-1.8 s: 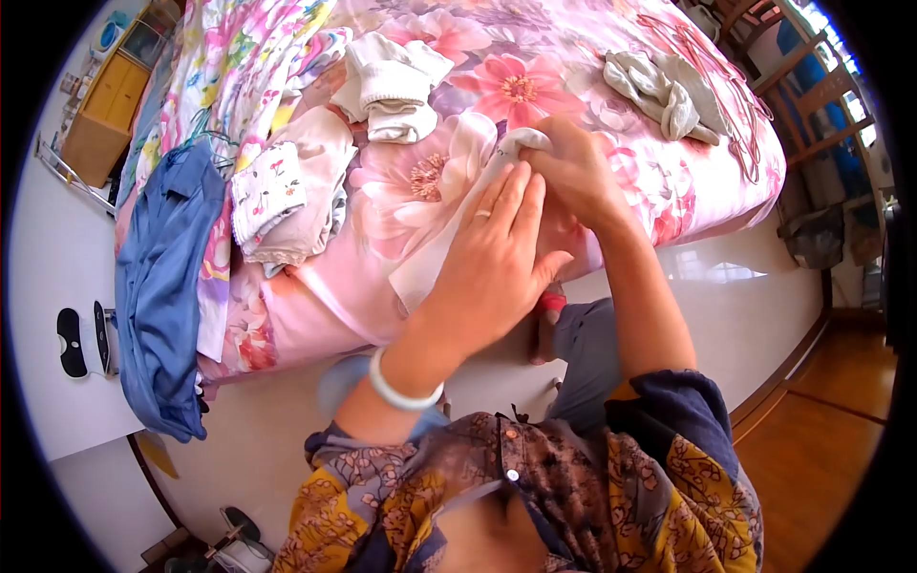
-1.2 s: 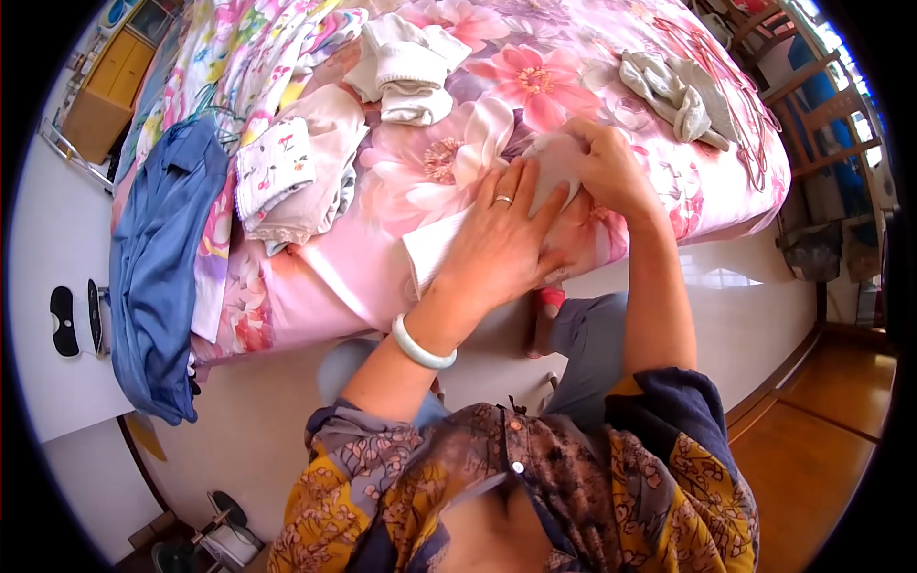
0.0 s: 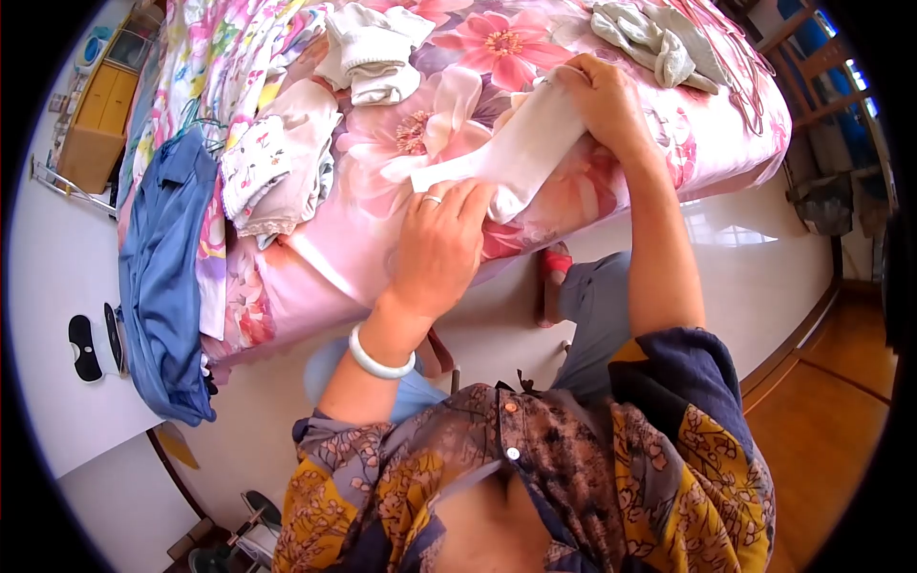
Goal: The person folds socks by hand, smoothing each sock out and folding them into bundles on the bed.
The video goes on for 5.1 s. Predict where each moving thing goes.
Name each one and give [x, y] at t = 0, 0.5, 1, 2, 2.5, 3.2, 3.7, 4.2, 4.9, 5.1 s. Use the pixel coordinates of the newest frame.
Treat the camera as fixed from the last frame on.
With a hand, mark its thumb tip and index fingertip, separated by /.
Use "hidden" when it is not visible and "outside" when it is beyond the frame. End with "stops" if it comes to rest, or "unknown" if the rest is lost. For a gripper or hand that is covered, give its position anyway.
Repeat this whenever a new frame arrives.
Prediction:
white sock with ribbed cuff: [516, 158] [497, 154] [493, 142] [503, 143] [508, 145] stops
left hand: [469, 222]/[486, 189] [418, 196]/[434, 186] [414, 191]/[425, 181] [504, 213]/[488, 159] [505, 224]/[490, 155] [510, 223]/[496, 158] [510, 224]/[496, 157] [510, 223]/[496, 158] [514, 226]/[503, 154] unknown
right hand: [566, 73]/[566, 72] [565, 69]/[574, 45] [492, 205]/[497, 199] [546, 86]/[533, 62] [574, 79]/[545, 59] [557, 86]/[533, 73] [565, 71]/[565, 74] [561, 86]/[538, 77] [562, 97]/[533, 84] [564, 97]/[541, 65]

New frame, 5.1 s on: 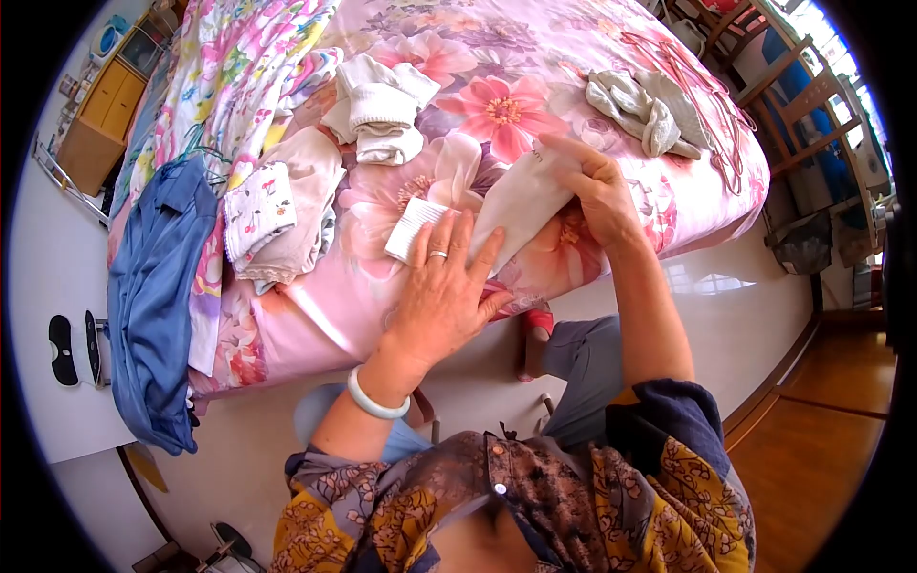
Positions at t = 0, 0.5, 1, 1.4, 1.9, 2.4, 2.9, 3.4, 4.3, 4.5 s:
white sock with ribbed cuff: [507, 212] [520, 208] [537, 204] [551, 198] [558, 199] [498, 198] [508, 187] stops
white sock with textured sole: [673, 99] [673, 99] [673, 99] [673, 99] [673, 99] [673, 99] [673, 99] [713, 95] [362, 203] [362, 203]
right hand: [558, 173]/[540, 141] [583, 162]/[570, 121] [608, 157]/[601, 116] [621, 160]/[612, 122] [611, 153]/[600, 110] [616, 145]/[611, 126] [730, 130]/[726, 119] [722, 76]/[722, 77] [457, 244]/[452, 232] [483, 202]/[480, 210]

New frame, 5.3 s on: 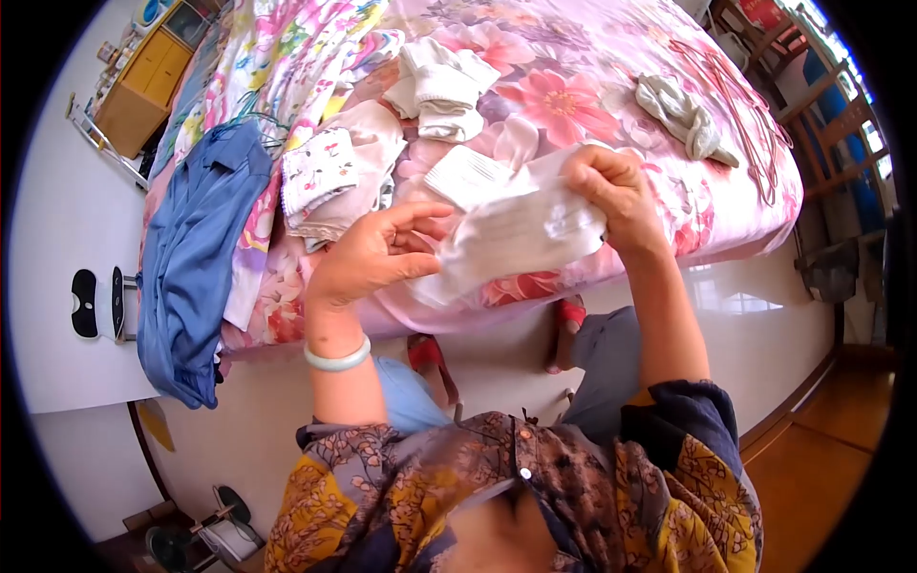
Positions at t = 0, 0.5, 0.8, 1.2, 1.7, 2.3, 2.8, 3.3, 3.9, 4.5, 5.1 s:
white sock with textured sole: [509, 233] [485, 245] [501, 242] [510, 266] [497, 320] [500, 310] [517, 281] [512, 280] [498, 254] [487, 199] [513, 202]
left hand: [438, 268]/[446, 218] [473, 206]/[476, 198] [489, 214]/[493, 205] [463, 202]/[484, 197] [428, 184]/[447, 217] [457, 183]/[474, 207] [473, 174]/[490, 195] [457, 178]/[485, 177] [458, 180]/[473, 174] [406, 159]/[468, 149] [442, 174]/[456, 177]
right hand: [574, 170]/[564, 181] [523, 180]/[519, 197] [524, 157]/[510, 173] [509, 152]/[513, 189] [433, 258]/[465, 255] [457, 235]/[481, 243] [487, 188]/[501, 194] [478, 178]/[489, 202] [487, 168]/[484, 178] [504, 156]/[480, 163] [554, 139]/[543, 137]

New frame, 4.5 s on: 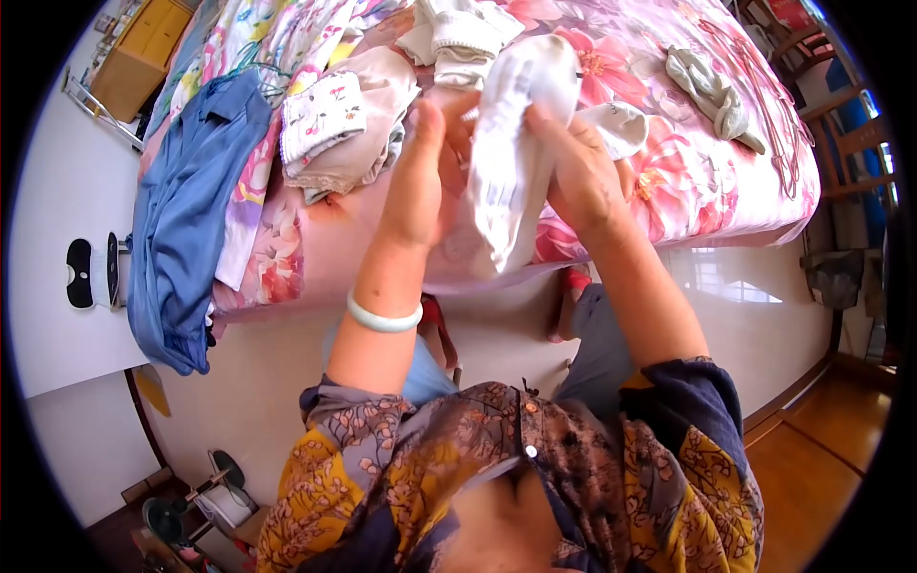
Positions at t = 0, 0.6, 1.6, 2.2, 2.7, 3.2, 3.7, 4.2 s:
white sock with textured sole: [513, 150] [541, 157] [535, 142] [544, 105] [454, 139] [392, 205] [433, 194] [476, 134]
left hand: [427, 98]/[494, 95] [465, 118]/[480, 123] [519, 145]/[509, 139] [418, 119]/[447, 104] [457, 138]/[465, 133] [418, 149]/[426, 145] [443, 141]/[457, 152] [487, 145]/[498, 153]
right hand: [536, 105]/[507, 111] [587, 95]/[576, 92] [555, 98]/[540, 83] [520, 111]/[507, 92] [469, 145]/[473, 97] [416, 195]/[418, 143] [445, 178]/[448, 132] [483, 138]/[486, 98]

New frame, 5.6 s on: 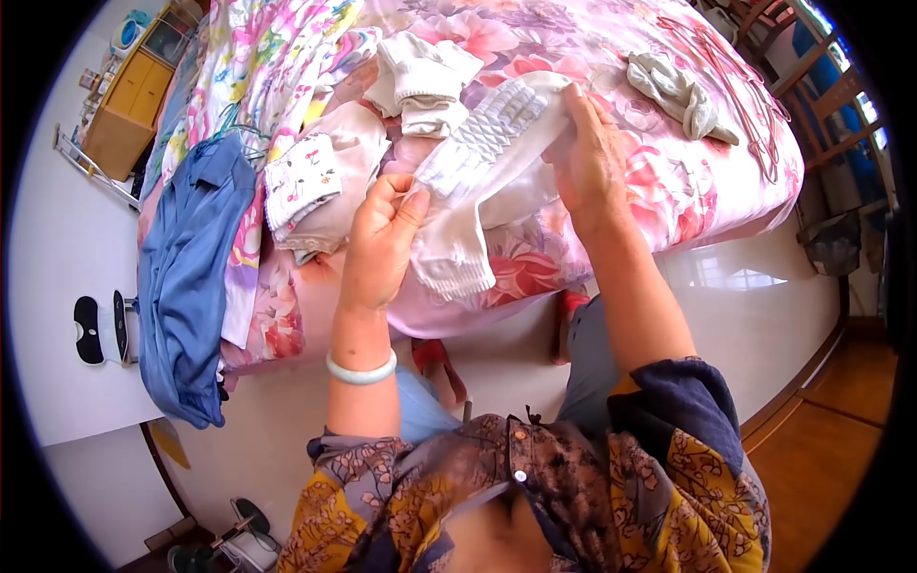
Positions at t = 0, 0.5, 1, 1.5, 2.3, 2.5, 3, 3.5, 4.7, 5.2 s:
white sock with textured sole: [477, 169] [465, 194] [416, 190] [445, 185] [462, 183] [460, 184] [414, 178] [435, 177] [412, 188] [457, 196]
left hand: [423, 197]/[427, 181] [424, 217]/[446, 193] [375, 187]/[381, 154] [446, 209]/[404, 162] [421, 202]/[427, 181] [465, 217]/[447, 184] [386, 188]/[382, 166] [445, 205]/[439, 183] [393, 191]/[392, 164] [455, 216]/[436, 185]
right hand: [571, 87]/[550, 96] [543, 106]/[535, 96] [450, 209]/[427, 196] [438, 201]/[440, 192] [474, 150]/[459, 127] [477, 143]/[461, 125] [419, 212]/[428, 180] [450, 174]/[446, 139] [427, 217]/[433, 188] [441, 191]/[448, 152]

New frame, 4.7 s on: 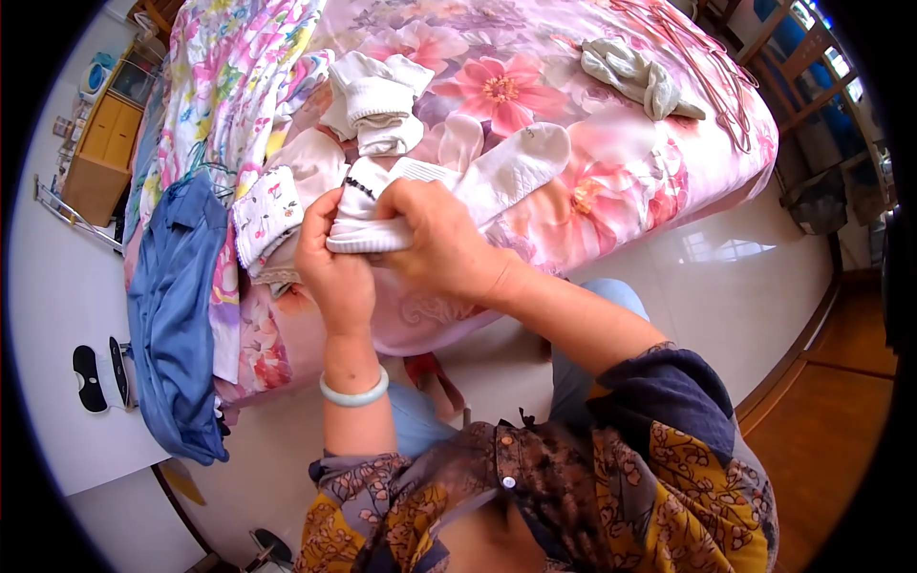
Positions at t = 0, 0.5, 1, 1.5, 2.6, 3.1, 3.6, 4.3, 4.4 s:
white sock with textured sole: [367, 212] [412, 215] [391, 258] [412, 214] [393, 199] [392, 196] [444, 165] [438, 165] [430, 168]
left hand: [350, 218]/[345, 191] [412, 234]/[388, 207] [389, 217]/[387, 193] [394, 230]/[382, 191] [394, 222]/[366, 156] [388, 218]/[359, 157] [388, 225]/[379, 171] [340, 218]/[335, 182] [325, 217]/[322, 180]
right hand: [385, 239]/[386, 210] [395, 212]/[397, 171] [395, 272]/[367, 249] [430, 195]/[415, 164] [439, 190]/[424, 166] [441, 178]/[432, 177] [527, 107]/[510, 103] [570, 93]/[548, 86] [564, 93]/[543, 87]

